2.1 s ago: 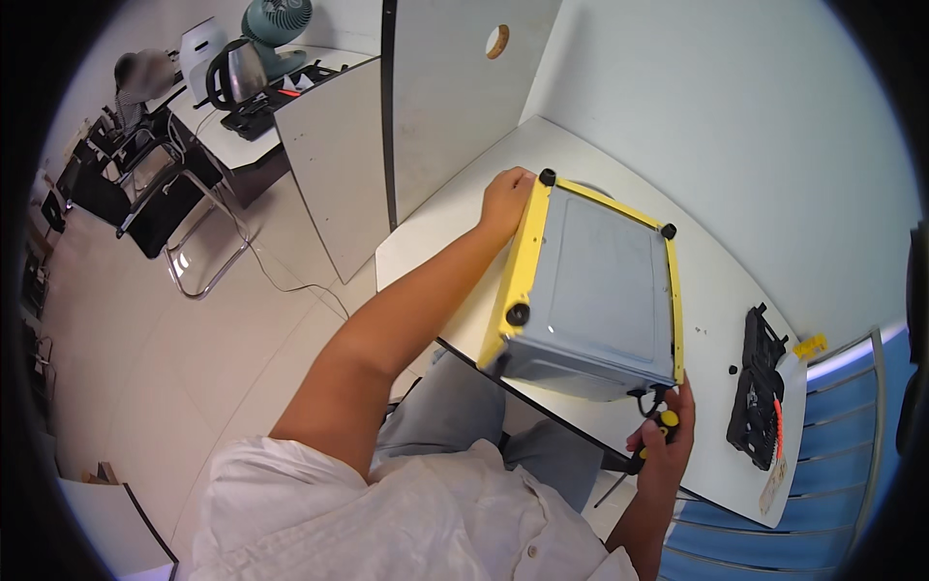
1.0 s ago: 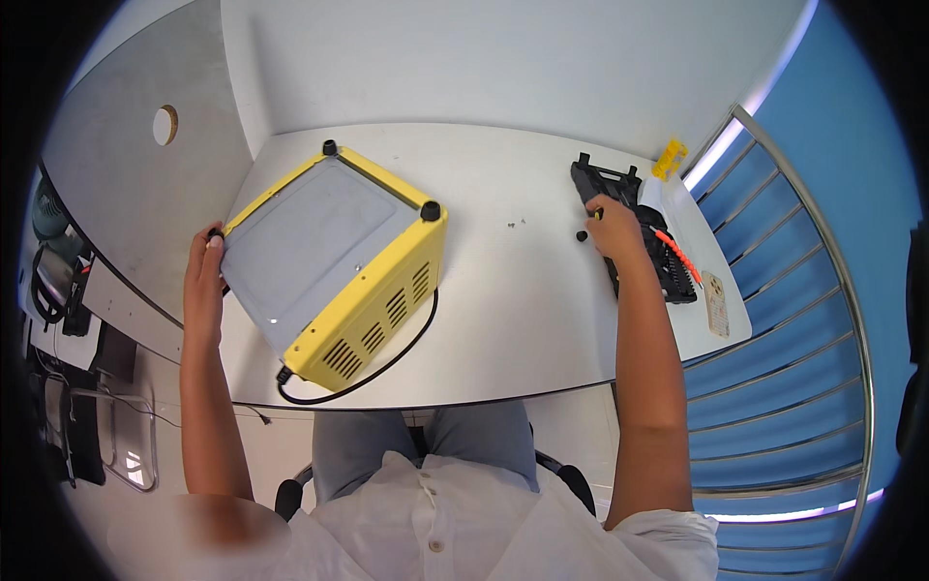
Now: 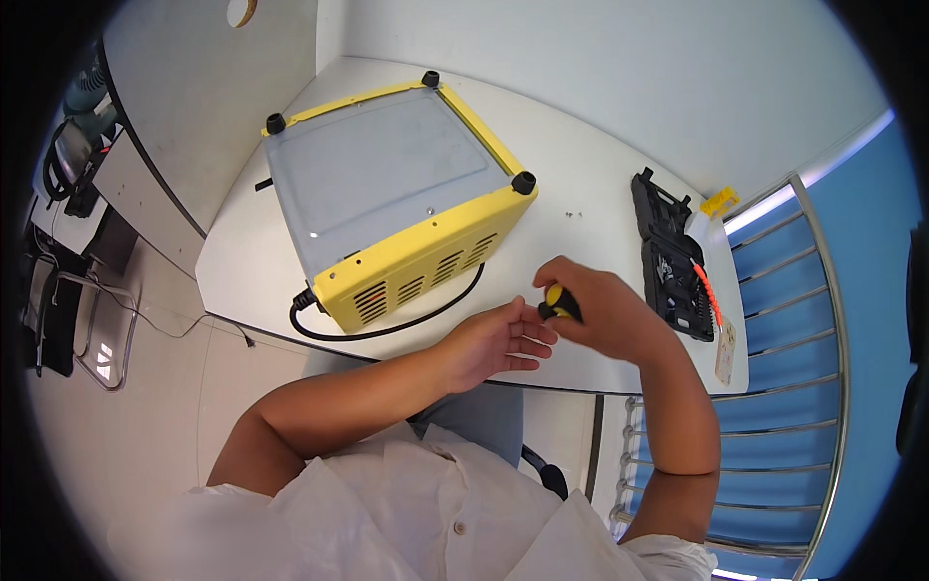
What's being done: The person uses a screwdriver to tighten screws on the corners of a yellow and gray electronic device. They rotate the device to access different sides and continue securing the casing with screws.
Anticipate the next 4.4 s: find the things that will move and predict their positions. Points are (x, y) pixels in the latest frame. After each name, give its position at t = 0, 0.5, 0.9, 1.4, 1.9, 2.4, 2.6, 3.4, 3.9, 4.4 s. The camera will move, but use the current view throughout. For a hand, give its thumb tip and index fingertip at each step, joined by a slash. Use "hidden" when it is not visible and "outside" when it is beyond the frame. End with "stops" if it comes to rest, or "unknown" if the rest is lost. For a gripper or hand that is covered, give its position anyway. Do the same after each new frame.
black and yellow screwdriver: (557, 302) (681, 322) (669, 368) (655, 373) (646, 403) (696, 387) (661, 315) (476, 54) (654, 278) (549, 397)
black rubber foot: (550, 307) (500, 339) (508, 355) (510, 359) (509, 372) (510, 375) (477, 337) (425, 224) (442, 227) (436, 352)
left hand: (518, 299)/(546, 319) (481, 334)/(507, 338) (490, 360)/(510, 351) (490, 364)/(512, 354) (492, 376)/(515, 367) (468, 413)/(488, 376) (418, 381)/(443, 337) (372, 267)/(375, 227) (399, 286)/(381, 238) (428, 404)/(405, 360)
right hand: (556, 323)/(549, 285) (698, 332)/(702, 263) (836, 408)/(835, 350) (824, 431)/(824, 362) (796, 490)/(822, 414) (851, 430)/(874, 337) (901, 289)/(888, 190) unknown

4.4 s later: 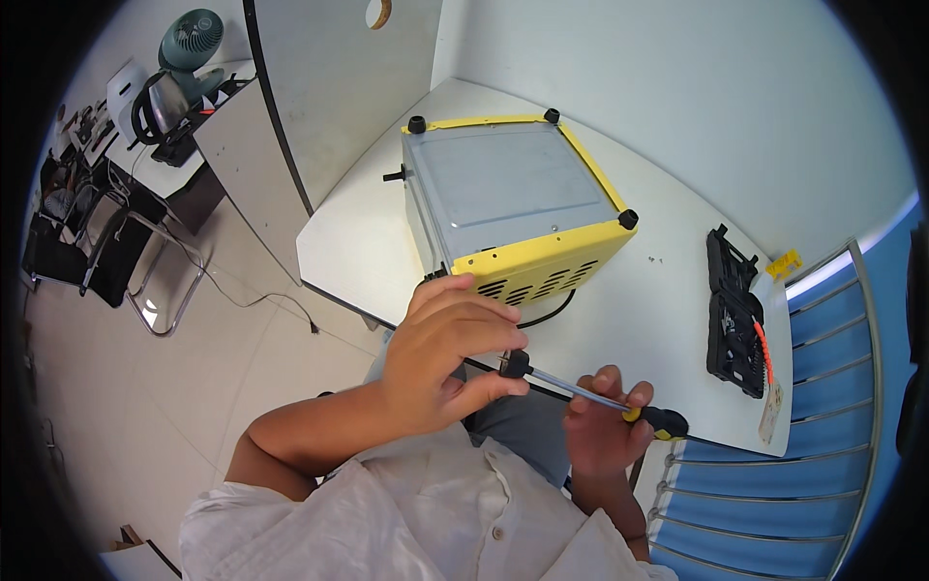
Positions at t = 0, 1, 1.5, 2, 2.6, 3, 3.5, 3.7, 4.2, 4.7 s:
black and yellow screwdriver: (621, 408) (662, 385) (659, 350) (650, 306) (651, 317) (706, 306) (694, 319) (662, 327) (638, 319) (629, 316)
black rubber foot: (514, 363) (639, 318) (671, 305) (610, 295) (605, 294) (668, 239) (666, 246) (656, 246) (630, 244) hidden
left hand: (526, 391)/(520, 345) (654, 382)/(657, 289) (486, 302)/(473, 195) (492, 298)/(485, 211) (490, 284)/(485, 211) (493, 303)/(481, 201) (475, 295)/(476, 202) stops
right hand: (652, 424)/(632, 399) (662, 400)/(665, 367) (671, 379)/(674, 346) (696, 348)/(671, 317) (697, 352)/(673, 321) (736, 348)/(726, 302) (683, 339)/(692, 315) (642, 339)/(644, 321) (634, 329)/(631, 319) (637, 328)/(626, 315)

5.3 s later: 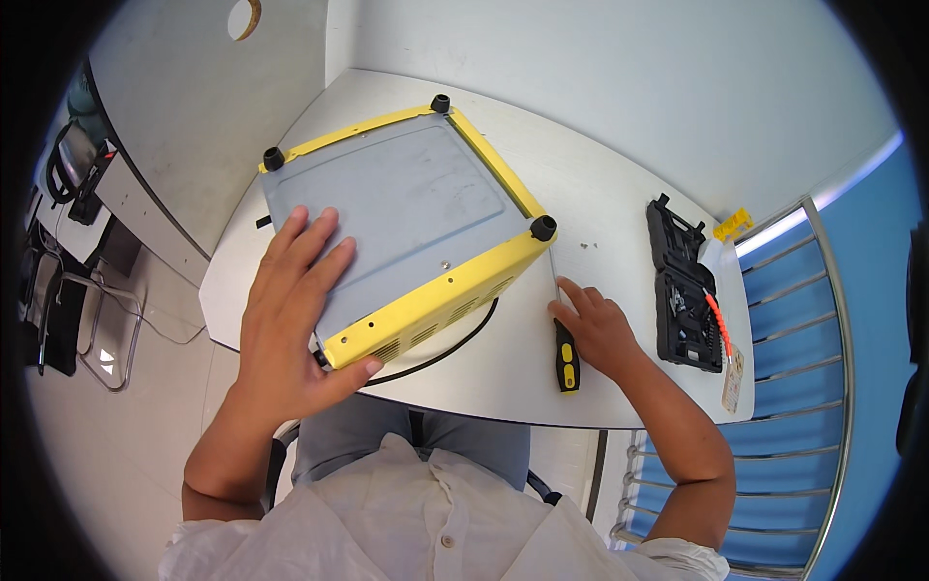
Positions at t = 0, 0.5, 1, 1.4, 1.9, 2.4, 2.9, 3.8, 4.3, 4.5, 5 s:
yellow and gray toaster oven: (404, 232) (390, 233) (380, 230) (377, 231) (365, 228) (369, 231) (375, 222) (372, 225) (368, 222) (370, 223) (376, 220)
left hand: (369, 354)/(350, 246) (379, 366)/(357, 244) (311, 307)/(320, 209) (362, 235)/(392, 198) (364, 249)/(387, 208) (370, 345)/(391, 190) (368, 394)/(401, 216) (389, 379)/(382, 192) (389, 377)/(375, 208) (390, 374)/(376, 211) (392, 355)/(378, 227)
right hand: (579, 325)/(557, 306) (586, 316)/(576, 286) (368, 373)/(346, 290) (350, 376)/(347, 287) (344, 380)/(353, 297) (378, 366)/(351, 276) (354, 377)/(365, 277) (391, 342)/(385, 265) (386, 347)/(385, 273) (382, 348)/(387, 277) (389, 367)/(389, 274)

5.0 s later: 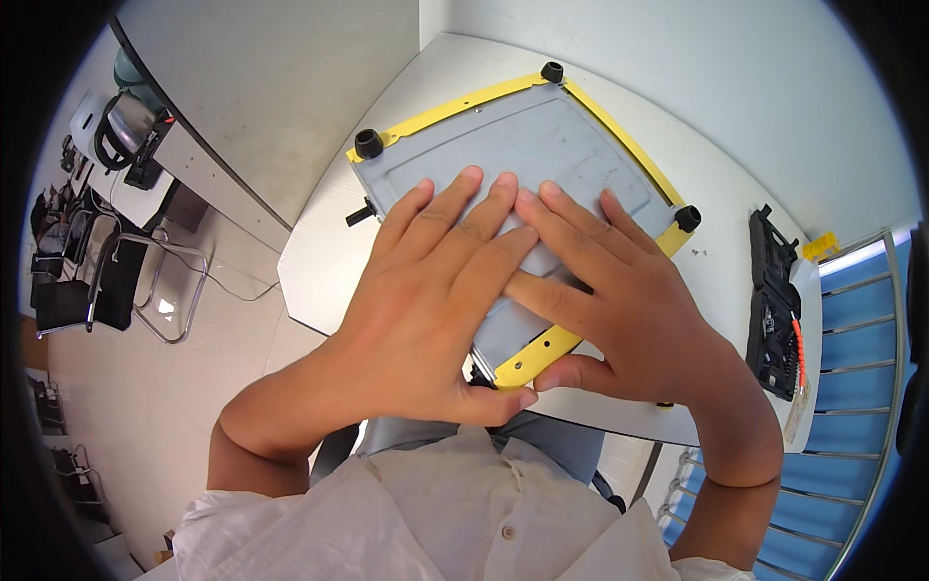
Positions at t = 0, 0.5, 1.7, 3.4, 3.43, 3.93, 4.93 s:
yellow and gray toaster oven: (520, 218) (515, 225) (534, 231) hidden hidden (540, 226) (536, 228)
left hand: (522, 374)/(523, 227) (536, 392)/(518, 249) (495, 372)/(524, 246) unknown
right hand: (523, 391)/(525, 280) (520, 397)/(525, 291) (682, 378)/(660, 367) (662, 370)/(641, 354) (664, 369)/(642, 350) (657, 254)/(682, 228) (666, 247)/(673, 225)

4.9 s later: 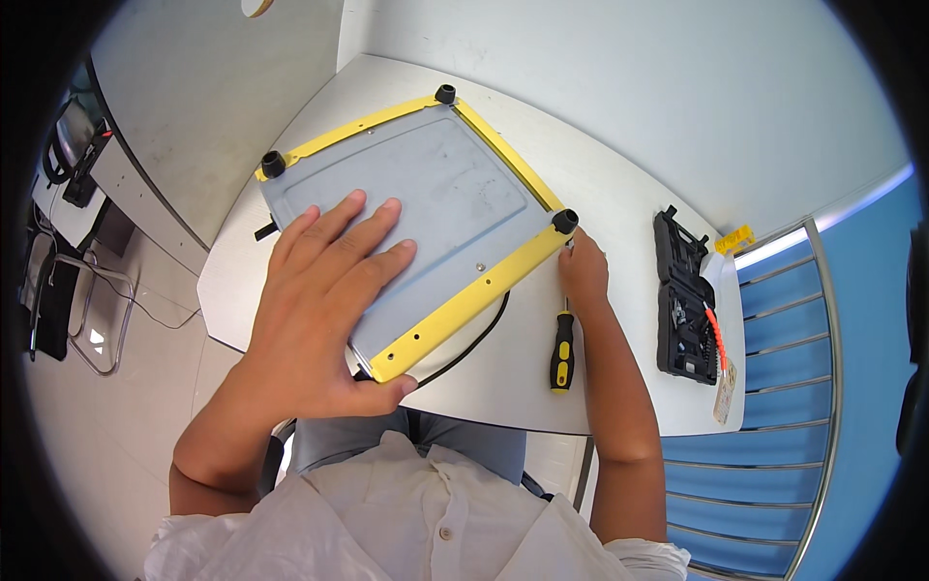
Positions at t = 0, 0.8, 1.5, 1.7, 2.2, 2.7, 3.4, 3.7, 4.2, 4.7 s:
yellow and gray toaster oven: (415, 235) (413, 232) (412, 232) (412, 232) (391, 235) (386, 235) (399, 237) (417, 228) (424, 230) (412, 227)
black and yellow screwdriver: (565, 320) (565, 320) (565, 320) (565, 320) (565, 320) (565, 320) (565, 320) (565, 320) (569, 309) (754, 224)
black rubber foot: (570, 243) hidden hidden (579, 231) (558, 273) (389, 356) stops
right hand: (565, 250)/(573, 230) (566, 247)/(573, 226) (569, 245)/(578, 217) (575, 240)/(569, 216) (562, 280)/(561, 257) (430, 369)/(398, 339) (502, 363)/(481, 326) (600, 337)/(571, 315) (571, 367)/(558, 362) (819, 352)/(853, 278)

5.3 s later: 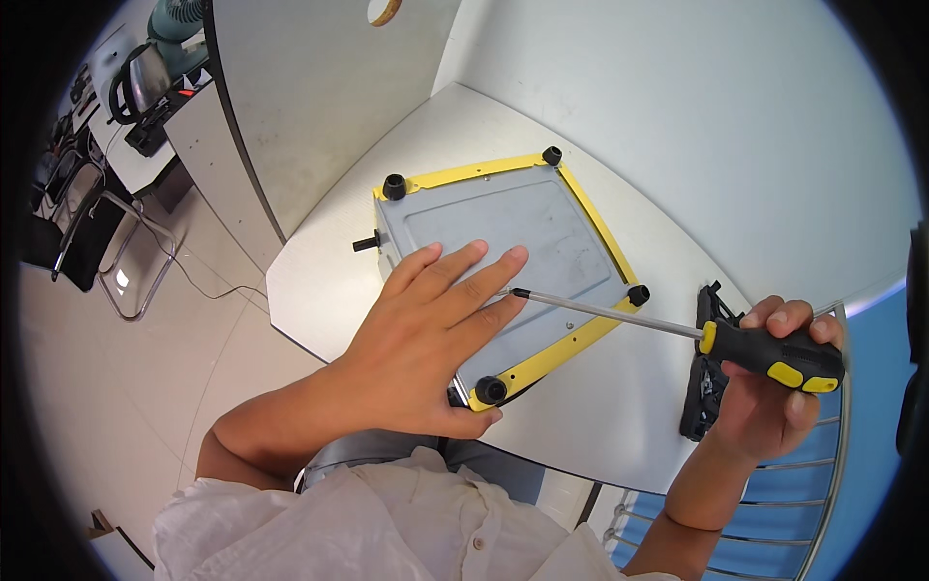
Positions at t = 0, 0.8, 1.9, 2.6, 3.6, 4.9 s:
black and yellow screwdriver: (703, 336) (700, 303) (706, 291) (788, 346) (694, 367) (665, 388)
right hand: (796, 406)/(818, 320) (815, 345)/(811, 241) (830, 338)/(825, 203) (905, 367)/(907, 286) unknown

